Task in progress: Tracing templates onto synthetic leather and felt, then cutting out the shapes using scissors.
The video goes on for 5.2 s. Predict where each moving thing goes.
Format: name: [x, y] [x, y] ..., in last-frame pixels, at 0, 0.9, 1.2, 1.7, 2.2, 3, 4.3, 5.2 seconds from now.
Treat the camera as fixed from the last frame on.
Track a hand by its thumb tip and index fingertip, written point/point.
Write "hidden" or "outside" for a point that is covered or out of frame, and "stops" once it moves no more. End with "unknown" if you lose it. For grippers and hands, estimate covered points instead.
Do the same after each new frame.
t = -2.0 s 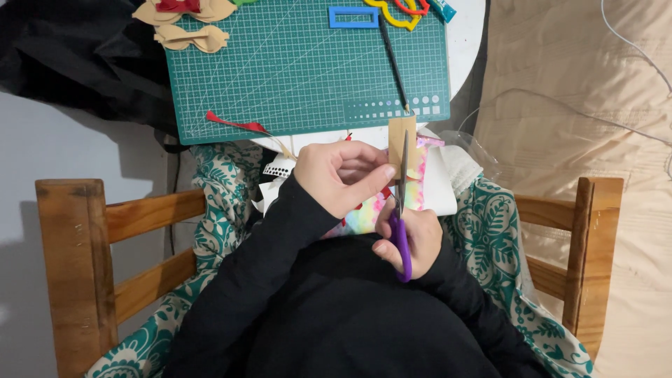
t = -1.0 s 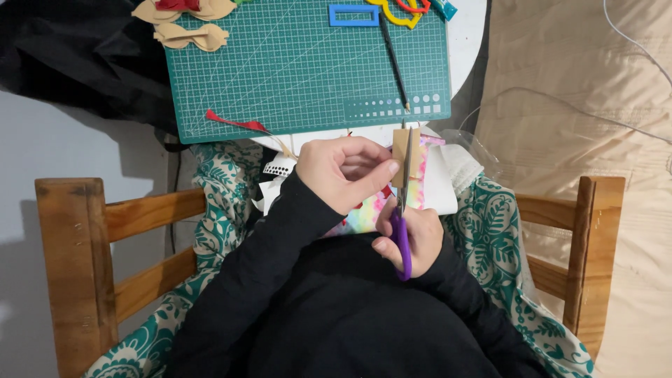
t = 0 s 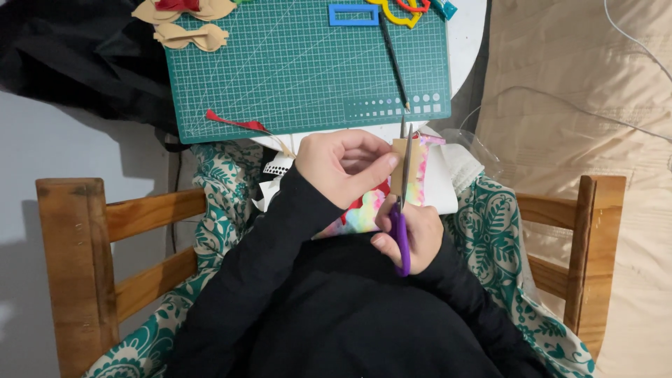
purple-handled scissors: [401, 204] [400, 204] [401, 204] [389, 221] [409, 161] [383, 155] [416, 74] [416, 74]
small tan felt strip: [402, 165] [397, 177] [395, 179] [379, 207] [236, 151] hidden [177, 45] [177, 45]
left hand: [394, 159]/[393, 154] [393, 158]/[395, 154] [394, 159]/[393, 154] [378, 188]/[376, 183] [229, 141]/[224, 133] [188, 23]/[190, 28] [298, 224]/[287, 205] [292, 262]/[290, 210]
right hand: [368, 240]/[382, 228] [370, 237]/[384, 224] [372, 236]/[386, 232] [370, 250]/[384, 252] [379, 175]/[387, 168] [366, 176]/[376, 171] [420, 151]/[426, 129] [418, 232]/[425, 201]

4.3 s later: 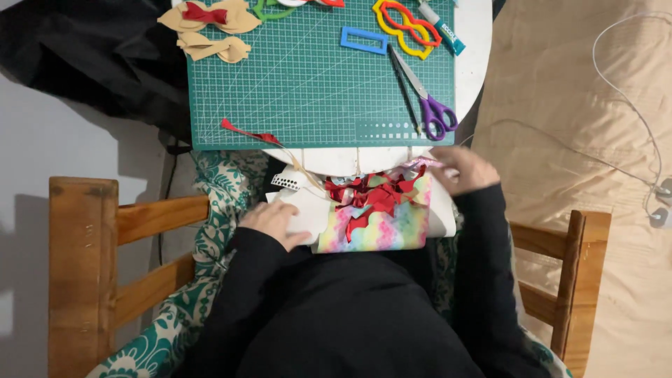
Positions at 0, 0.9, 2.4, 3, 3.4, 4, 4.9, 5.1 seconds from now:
rainbow synthetic leather sheet with white back: [378, 223] [378, 223] [378, 223] [370, 241] [397, 258] [440, 183] [446, 234] [452, 240]
left hand: [307, 235]/[296, 216] [302, 272]/[303, 221] [383, 228]/[370, 185] [377, 212]/[369, 182] [363, 205]/[369, 173] [292, 142]/[368, 180] [403, 259]/[421, 235] [376, 250]/[419, 226]
right hand: [429, 172]/[435, 153] [421, 251]/[429, 221] [431, 223]/[437, 216] [389, 268]/[396, 240] [426, 299]/[428, 280] [574, 186]/[575, 186] [580, 74]/[593, 71] [449, 144]/[440, 132]

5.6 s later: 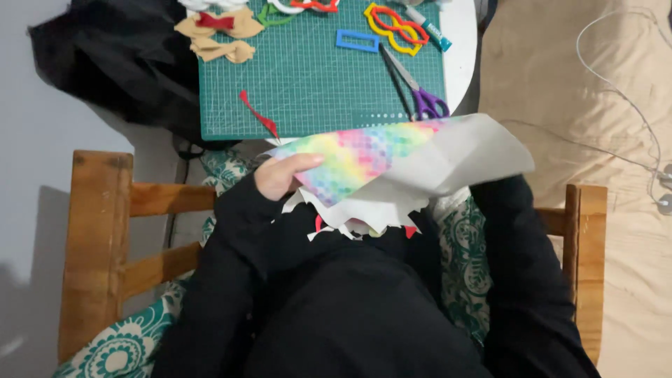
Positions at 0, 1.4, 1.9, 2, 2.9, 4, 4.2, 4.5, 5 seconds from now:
rainbow synthetic leather sheet with white back: [394, 163] [446, 155] [465, 156] [444, 147] [383, 172] [357, 221] [373, 224] [390, 221] [328, 165]
left hand: [317, 165]/[325, 150] [347, 229]/[332, 144] [257, 148]/[256, 149] [192, 127]/[192, 128] [366, 140]/[372, 125] [312, 208]/[293, 208] [316, 292]/[290, 199] [263, 191]/[277, 183] [256, 90]/[255, 94]
right hand: [483, 102]/[461, 104] [551, 119]/[556, 130] unknown

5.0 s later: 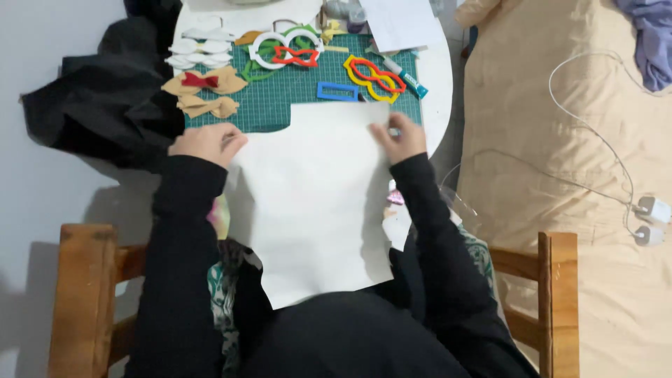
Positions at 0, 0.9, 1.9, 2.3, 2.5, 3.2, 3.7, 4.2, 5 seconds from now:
purple-handled scissors: [385, 123] [384, 111] [377, 80] hidden hidden hidden hidden [426, 69] [426, 69]
small red bow template: [295, 57] [295, 57] [295, 57] [295, 57] [294, 40] [302, 50] [355, 83] [367, 122] [369, 120]
white double-loop bow template: [287, 48] [287, 48] [287, 48] [287, 48] [287, 48] [289, 46] [299, 63] stops
left hand: [241, 139]/[241, 141] [352, 180]/[341, 132] [351, 171]/[341, 129] [351, 170]/[343, 125] [352, 170]/[344, 124] [351, 169]/[342, 124] [354, 171]/[345, 130] [348, 169]/[342, 136] [357, 137]/[351, 119]
right hand: [371, 124]/[382, 117] [382, 130]/[385, 112] [389, 98]/[391, 88] [330, 54]/[331, 41] [306, 65]/[307, 44] [313, 64]/[309, 46] [364, 95]/[360, 82] [381, 141]/[385, 109] [387, 134]/[396, 105]

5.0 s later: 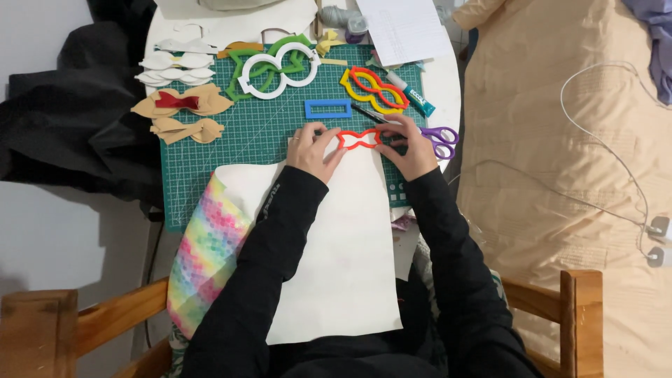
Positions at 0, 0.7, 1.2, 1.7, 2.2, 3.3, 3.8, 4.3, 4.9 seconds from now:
black pencil: [369, 114] [369, 114] [369, 114] [369, 114] [380, 118] [403, 129] [407, 130] [399, 132] [396, 133]
right hand: [377, 148]/[387, 117] [377, 148]/[388, 115] [377, 148]/[384, 122] [375, 150]/[382, 123] [393, 133]/[398, 124] [367, 128]/[384, 127] [372, 125]/[388, 125] [367, 129]/[381, 129] [361, 129]/[378, 129]

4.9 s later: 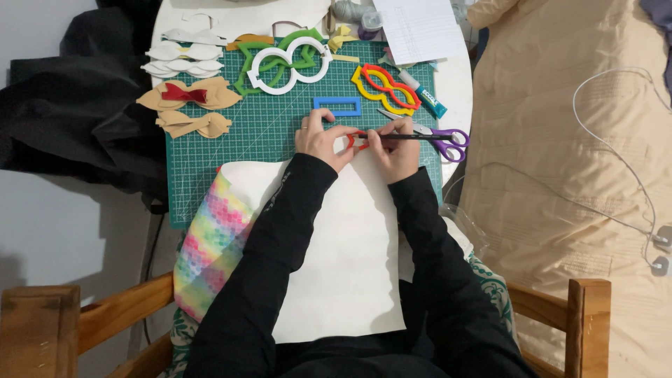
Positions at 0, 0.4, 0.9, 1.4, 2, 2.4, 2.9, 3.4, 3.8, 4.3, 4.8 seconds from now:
black pencil: [405, 136] [404, 142] [417, 146] [433, 138] [421, 145] [421, 151] [423, 149] [412, 141] [410, 139] [401, 137] [398, 129]
right hand: [370, 131]/[387, 131] [369, 133]/[385, 134] [385, 135]/[399, 139] [401, 130]/[414, 132] [393, 134]/[401, 138] [393, 139]/[399, 143] [398, 141]/[404, 145] [382, 136]/[393, 137] [380, 135]/[391, 137] [369, 138]/[383, 136] [364, 136]/[377, 132]

